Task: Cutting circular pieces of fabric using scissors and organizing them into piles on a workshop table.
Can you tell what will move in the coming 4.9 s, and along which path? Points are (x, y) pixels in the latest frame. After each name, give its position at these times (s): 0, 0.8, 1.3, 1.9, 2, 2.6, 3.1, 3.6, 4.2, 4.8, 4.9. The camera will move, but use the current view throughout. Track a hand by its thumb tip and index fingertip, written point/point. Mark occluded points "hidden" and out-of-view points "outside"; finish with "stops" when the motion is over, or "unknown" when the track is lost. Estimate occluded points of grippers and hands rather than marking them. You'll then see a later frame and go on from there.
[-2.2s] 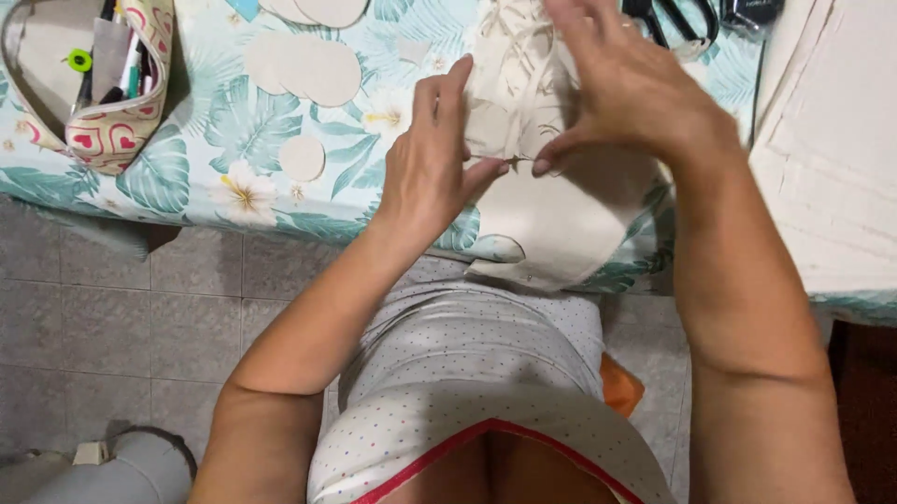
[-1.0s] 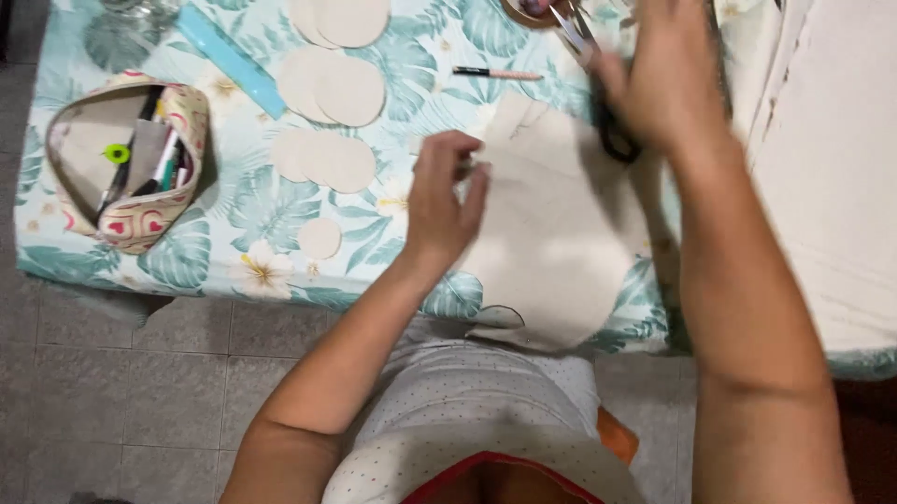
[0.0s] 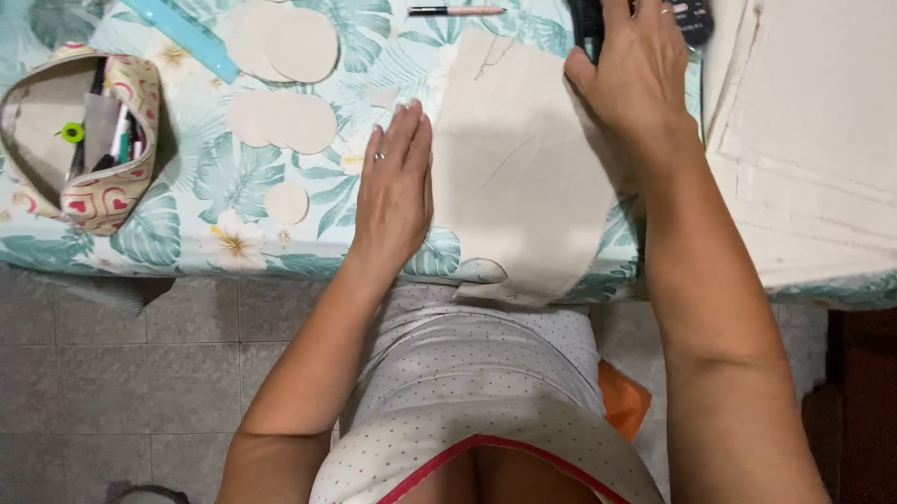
black-handled scissors: (587, 22) (450, 42) (519, 12) (613, 148) (612, 208) (596, 375) (594, 381) (551, 368) (554, 369) (548, 365) (544, 358)
cream fabric sheet: (521, 171) (521, 171) (521, 171) (521, 171) (521, 171) (520, 244) (515, 267) (516, 265) (511, 266) (497, 259) (493, 257)
left hand: (419, 156)/(429, 117) (515, 199)/(516, 145) (450, 230)/(440, 178) (441, 289)/(445, 282) (451, 290)/(454, 276) (493, 319)/(474, 287) (473, 315)/(471, 304) (494, 331)/(490, 311) (493, 325)/(485, 319) (494, 325)/(498, 318) (494, 327)/(499, 319)
right hand: (577, 56)/outside (480, 87)/(474, 53) (553, 33)/(557, 31) (639, 220)/(675, 154) (630, 260)/(658, 213) (578, 416)/(590, 373) (590, 421)/(586, 367) (546, 410)/(536, 367) (552, 411)/(548, 383) (546, 409)/(543, 385) (546, 406)/(541, 380)

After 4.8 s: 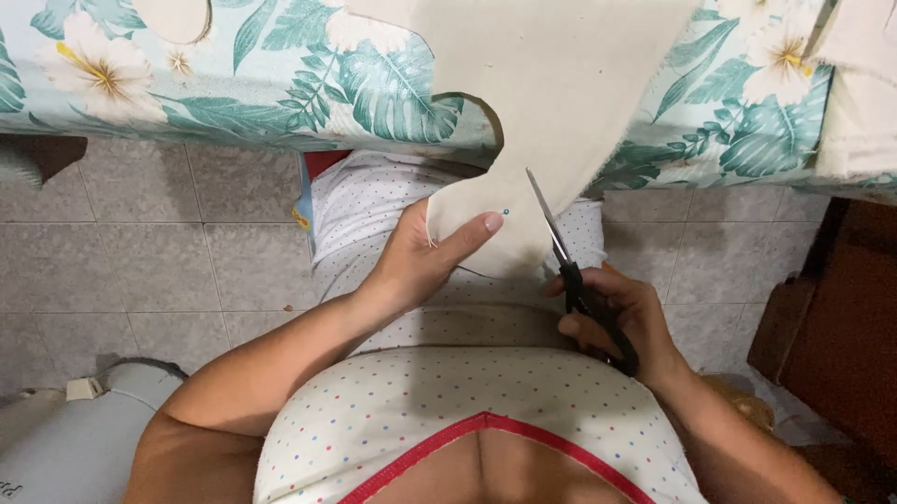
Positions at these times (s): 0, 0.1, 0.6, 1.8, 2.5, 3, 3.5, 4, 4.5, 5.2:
black-handled scissors: (570, 274) (568, 265) (563, 258) (541, 246) (546, 250) (526, 242) (515, 235) (520, 237) (520, 236) (510, 233)
pinned cream fabric circle: (488, 227) (486, 229) (478, 227) (444, 228) (434, 226) (427, 222) (423, 221) (417, 221) (401, 213) (407, 211)
left hand: (500, 218)/(505, 208) (500, 220)/(506, 209) (489, 219)/(497, 205) (453, 214)/(457, 217) (444, 213)/(447, 216) (442, 210)/(440, 215) (438, 207)/(435, 215) (435, 208)/(432, 215) (419, 199)/(411, 208) (424, 199)/(420, 206)
right hand: (553, 320)/(551, 291) (553, 317)/(550, 285) (550, 314)/(544, 278) (543, 304)/(529, 271) (545, 305)/(532, 272) (534, 299)/(513, 262) (524, 294)/(503, 259) (519, 301)/(510, 267) (523, 300)/(514, 263) (521, 295)/(498, 261)

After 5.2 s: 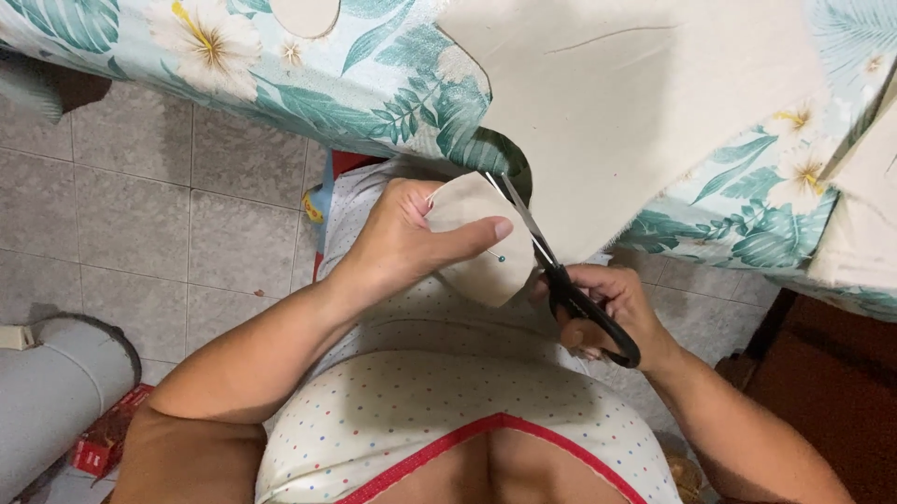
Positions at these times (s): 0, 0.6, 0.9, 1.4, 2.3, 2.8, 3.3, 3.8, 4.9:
cream fabric sheet: (617, 101) (616, 96) (615, 94) (615, 93) (617, 91) (617, 88) (619, 85) (619, 81) (619, 77)
left hand: (502, 233)/(493, 237) (501, 233)/(494, 237) (500, 229)/(493, 230) (509, 240)/(501, 242) (508, 234)/(503, 217) (504, 225)/(498, 215) (517, 234)/(508, 222) (514, 240)/(504, 223) (501, 232)/(496, 225)
right hand: (556, 334)/(540, 299) (544, 335)/(537, 295) (543, 333)/(542, 297) (548, 327)/(541, 288) (549, 334)/(548, 293) (549, 332)/(545, 299) (545, 332)/(540, 293) (544, 334)/(543, 300) (536, 323)/(543, 320)

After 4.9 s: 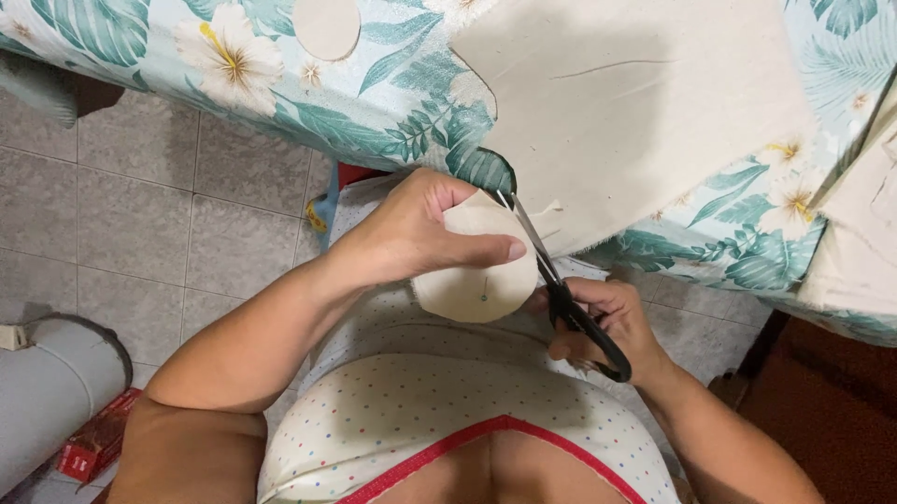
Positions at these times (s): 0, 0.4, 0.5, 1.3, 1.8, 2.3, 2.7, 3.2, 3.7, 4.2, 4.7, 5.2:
black-handled scissors: (558, 290) (562, 284) (568, 263) (554, 263) (557, 265) (558, 269) (567, 267) (585, 257) (584, 259) (580, 266) (580, 271) (598, 254)
cream fabric sheet: (624, 106) (646, 81) stops
pinned cream fabric circle: (475, 259) (482, 247) (498, 207) (491, 190) (493, 188) (497, 181) (515, 178) (527, 180) (528, 173) (530, 170) (533, 164) (562, 188)
left hand: (509, 249)/(504, 242) (513, 241)/(517, 211) (490, 204)/(501, 151) (532, 207)/(511, 171) (536, 213)/(517, 179) (538, 208)/(511, 174) (550, 206)/(525, 170) (556, 216)/(545, 172) (550, 209)/(541, 161) (556, 201)/(543, 161) (563, 187)/(541, 157) (587, 208)/(566, 177)
right hand: (539, 338)/(546, 335) (541, 327)/(542, 300) (538, 306)/(540, 277) (517, 310)/(523, 274) (516, 306)/(526, 279) (513, 311)/(527, 288) (523, 311)/(531, 288) (548, 307)/(543, 270) (543, 308)/(546, 276) (537, 312)/(544, 281) (534, 323)/(540, 293) (567, 308)/(548, 264)

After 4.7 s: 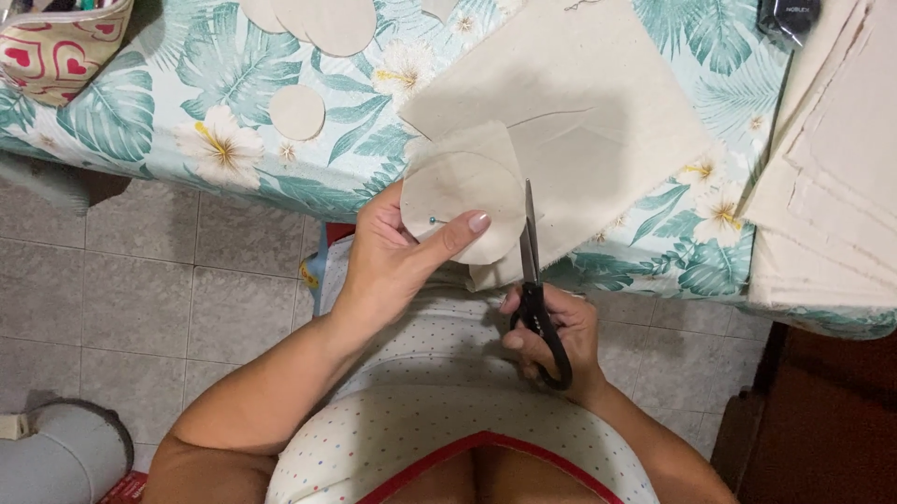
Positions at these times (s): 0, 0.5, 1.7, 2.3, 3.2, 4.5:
black-handled scissors: (533, 291) (542, 273) (538, 282) (542, 278) (539, 268) (536, 276)
pinned cream fabric circle: (462, 203) (488, 219) (479, 214) (485, 209) (487, 212) (480, 202)
left hand: (487, 218)/(470, 197) (510, 232)/(492, 210) (494, 224)/(484, 194) (496, 213)/(484, 178) (505, 215)/(487, 181) (491, 200)/(481, 162)
right hand: (497, 342)/(502, 315) (517, 322)/(504, 287) (499, 327)/(507, 306) (512, 329)/(504, 296) (507, 315)/(501, 284) (496, 322)/(502, 302)

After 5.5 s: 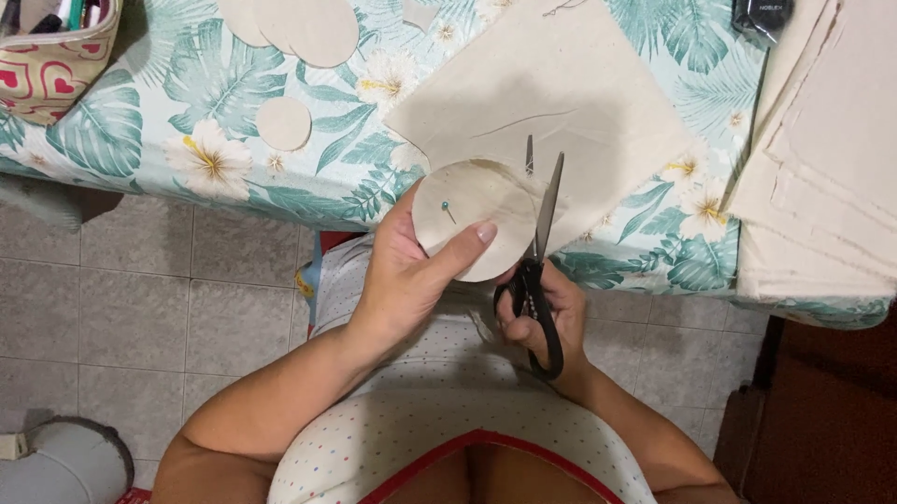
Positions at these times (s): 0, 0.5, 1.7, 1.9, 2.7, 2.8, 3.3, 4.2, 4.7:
left hand: (489, 227)/(476, 189) (485, 227)/(472, 183) (484, 235)/(477, 196) (493, 244)/(489, 208) (487, 238)/(479, 205) (486, 235)/(479, 205) (481, 234)/(476, 215) (493, 240)/(485, 229) (488, 238)/(482, 220)

